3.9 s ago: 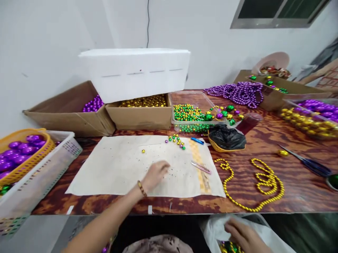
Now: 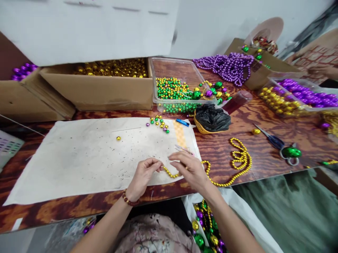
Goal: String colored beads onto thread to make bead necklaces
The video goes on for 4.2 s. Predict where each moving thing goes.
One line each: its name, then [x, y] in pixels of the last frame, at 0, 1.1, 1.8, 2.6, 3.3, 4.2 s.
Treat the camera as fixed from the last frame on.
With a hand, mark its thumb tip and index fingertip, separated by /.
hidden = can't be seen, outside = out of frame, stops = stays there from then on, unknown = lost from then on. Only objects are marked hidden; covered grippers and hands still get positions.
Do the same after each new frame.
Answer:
long gold bead strand: [233, 163] [237, 163] [236, 163] [237, 163] [240, 165] [198, 181]
left hand: [163, 163]/[162, 169] [170, 161]/[171, 165] [166, 160]/[166, 163] [168, 163]/[166, 169] [146, 159]/[146, 162] [81, 179]/[77, 189]
right hand: [169, 163]/[165, 162] [173, 166]/[165, 157] [170, 161]/[163, 160] [177, 148]/[178, 152] [149, 171]/[144, 168] [176, 189]/[173, 188]

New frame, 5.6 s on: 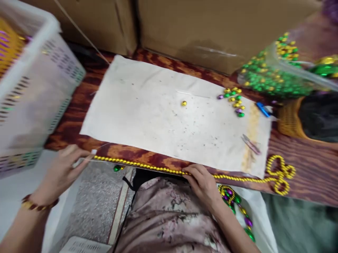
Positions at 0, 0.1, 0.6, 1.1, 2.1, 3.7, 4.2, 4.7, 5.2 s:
long gold bead strand: [227, 177] [232, 178] [238, 179] [279, 189] [326, 186] stops
short gold bead strand on thread: [140, 165] [139, 165] [139, 163] [173, 143] [203, 145] [165, 134] [140, 123] [145, 133] [145, 133]
left hand: [92, 156]/[94, 157] [92, 156]/[94, 156] [94, 155]/[94, 154] [132, 128]/[128, 126] [238, 158]/[220, 162] [214, 173]/[203, 174] [139, 139]/[130, 136] [245, 148]/[236, 133] [302, 154]/[279, 152]
right hand: [187, 174]/[183, 171] [187, 173]/[183, 171] [187, 173]/[183, 172] [217, 167]/[213, 165] [322, 166]/[306, 162] unknown

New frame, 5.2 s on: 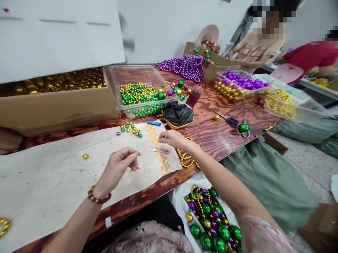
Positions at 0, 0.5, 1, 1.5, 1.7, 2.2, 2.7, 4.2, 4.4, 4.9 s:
pink thread snips: [160, 150] [157, 148] [178, 136] [171, 154] [170, 154] [139, 172] [134, 172] [161, 139] stops
long thin beading needle: [94, 145] [94, 145] [94, 145] [94, 145] [94, 145] [94, 145] [94, 145] [94, 145] [94, 145] [105, 140]
left hand: [139, 154]/[139, 157] [131, 157]/[130, 161] [129, 158]/[129, 162] [129, 159]/[129, 162] [128, 160]/[129, 162] [125, 159]/[125, 162] [123, 160]/[125, 163] outside [85, 171]/[92, 170] [103, 141]/[103, 141]
right hand: [158, 141]/[159, 144] [158, 148]/[161, 147] [178, 135]/[179, 137] [174, 157]/[175, 156] [171, 156]/[171, 156] [142, 175]/[141, 173] [136, 174]/[137, 176] [138, 174]/[137, 178] [136, 172]/[136, 176] [147, 160]/[149, 163]

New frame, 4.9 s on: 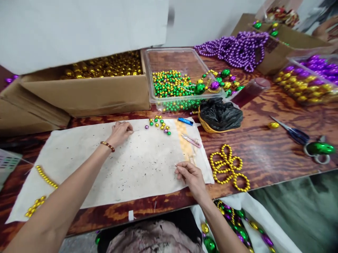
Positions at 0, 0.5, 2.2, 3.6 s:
long thin beading needle: [133, 131] [134, 116] [145, 181] [109, 244]
left hand: [131, 132]/[131, 132] [130, 117]/[131, 119] [145, 188]/[153, 182] [80, 231]/[97, 220]
right hand: [177, 166]/[177, 168] [175, 170]/[175, 175] [150, 181]/[150, 184] [140, 218]/[131, 204]

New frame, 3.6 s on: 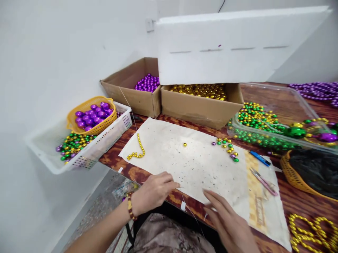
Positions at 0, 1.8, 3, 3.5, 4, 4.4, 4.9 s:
handful of large purple beads: hidden hidden [89, 128] [92, 124] [172, 136] stops
handful of large purple beads: hidden hidden [102, 115] [128, 113] [180, 131] [185, 130] [185, 130]
left hand: [171, 186]/[179, 188] [86, 121]/[88, 115] [100, 124]/[99, 121] [101, 127]/[102, 117] [173, 142]/[177, 136] [190, 96]/[189, 99] [194, 100]/[198, 96]
right hand: [208, 211]/[200, 195] [140, 137]/[142, 142] [97, 115]/[102, 113] [123, 114]/[130, 114] [178, 133]/[181, 130] [216, 97]/[215, 98] [214, 106]/[212, 104]

